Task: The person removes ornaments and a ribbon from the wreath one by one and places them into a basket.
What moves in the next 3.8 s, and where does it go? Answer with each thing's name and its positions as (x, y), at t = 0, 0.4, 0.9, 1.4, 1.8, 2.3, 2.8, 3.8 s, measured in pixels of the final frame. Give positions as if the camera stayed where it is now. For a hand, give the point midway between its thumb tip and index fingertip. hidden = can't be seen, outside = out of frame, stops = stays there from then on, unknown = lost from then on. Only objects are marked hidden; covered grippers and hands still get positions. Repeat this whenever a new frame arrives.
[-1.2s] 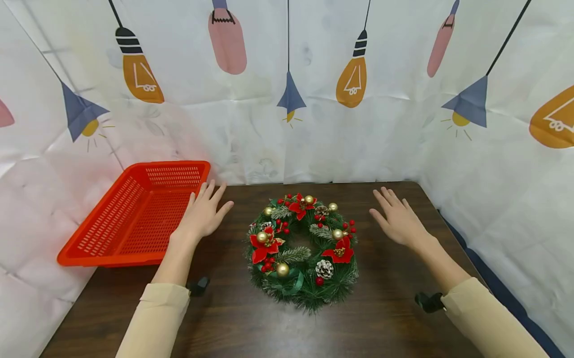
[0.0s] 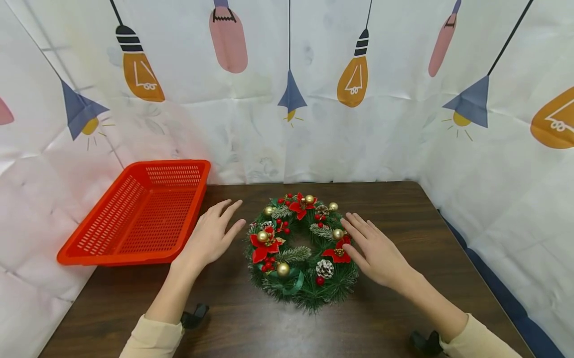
gold ball ornament: (283, 268) (283, 268) (283, 268) (283, 268) (283, 268) (283, 268) (283, 269) (266, 257)
left hand: (232, 213) (240, 221) (250, 236) (264, 252) (273, 262) (275, 274) (277, 274) (260, 261)
right hand: (335, 236) (324, 249) (315, 263) (312, 273) stops

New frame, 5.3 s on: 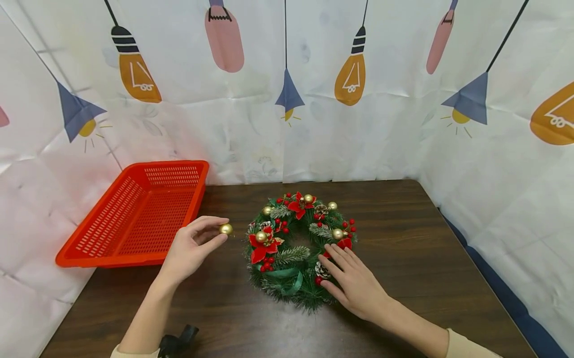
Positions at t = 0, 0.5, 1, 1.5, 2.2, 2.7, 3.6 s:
gold ball ornament: (226, 229) (203, 219) (180, 213) (168, 216) (171, 237) (171, 237) hidden
left hand: (217, 232) (192, 219) (168, 214) (156, 216) (156, 219) (169, 214) (216, 220)

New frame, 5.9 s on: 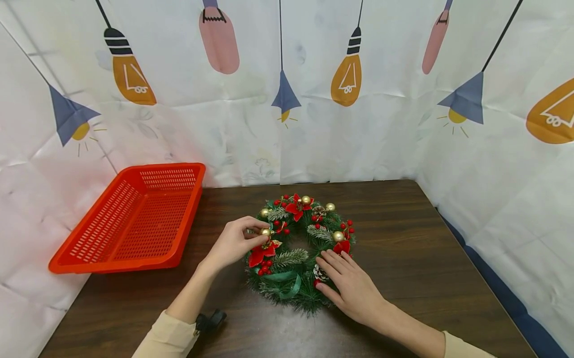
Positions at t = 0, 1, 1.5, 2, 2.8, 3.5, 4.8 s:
gold ball ornament: (265, 234) (277, 226) (275, 221) (270, 216) (271, 220) (274, 222) (290, 228)
left hand: (259, 235) (270, 229) (270, 222) (265, 219) (266, 222) (269, 223) (285, 229)

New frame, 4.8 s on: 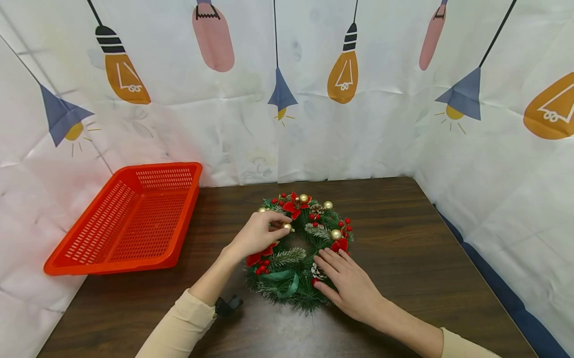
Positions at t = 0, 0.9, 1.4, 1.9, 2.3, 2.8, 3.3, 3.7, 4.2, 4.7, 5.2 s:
gold ball ornament: (287, 227) (288, 221) (288, 215) (292, 217) (297, 220) (300, 214) (292, 208) (282, 204) (263, 202) (240, 200) (213, 200)
left hand: (283, 228) (282, 221) (282, 215) (287, 217) (292, 221) (294, 215) (286, 209) (276, 205) (256, 202) (232, 199) (204, 199)

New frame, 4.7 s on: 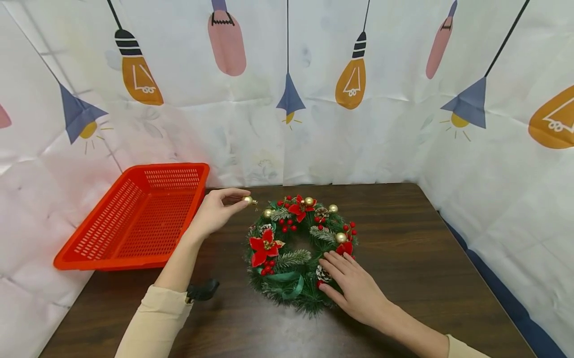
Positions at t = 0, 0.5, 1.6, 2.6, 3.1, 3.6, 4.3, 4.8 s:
gold ball ornament: (248, 200) (221, 199) (179, 204) (165, 214) (192, 191) stops
left hand: (240, 199) (213, 198) (167, 204) (153, 213) (148, 214) (167, 208) (202, 203) (232, 205)

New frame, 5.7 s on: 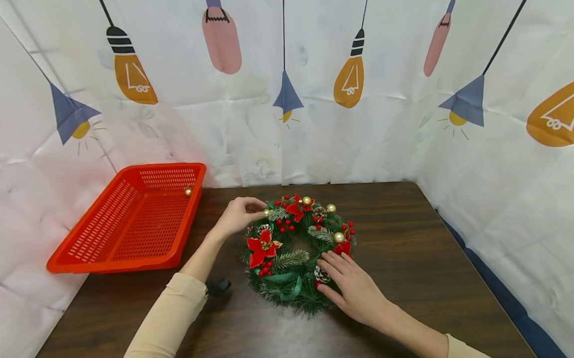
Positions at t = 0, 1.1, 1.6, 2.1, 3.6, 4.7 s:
gold ball ornament: (266, 213) (267, 214) (266, 211) (267, 207) (234, 198) (193, 200)
left hand: (257, 213) (260, 217) (258, 214) (258, 209) (225, 199) (183, 200)

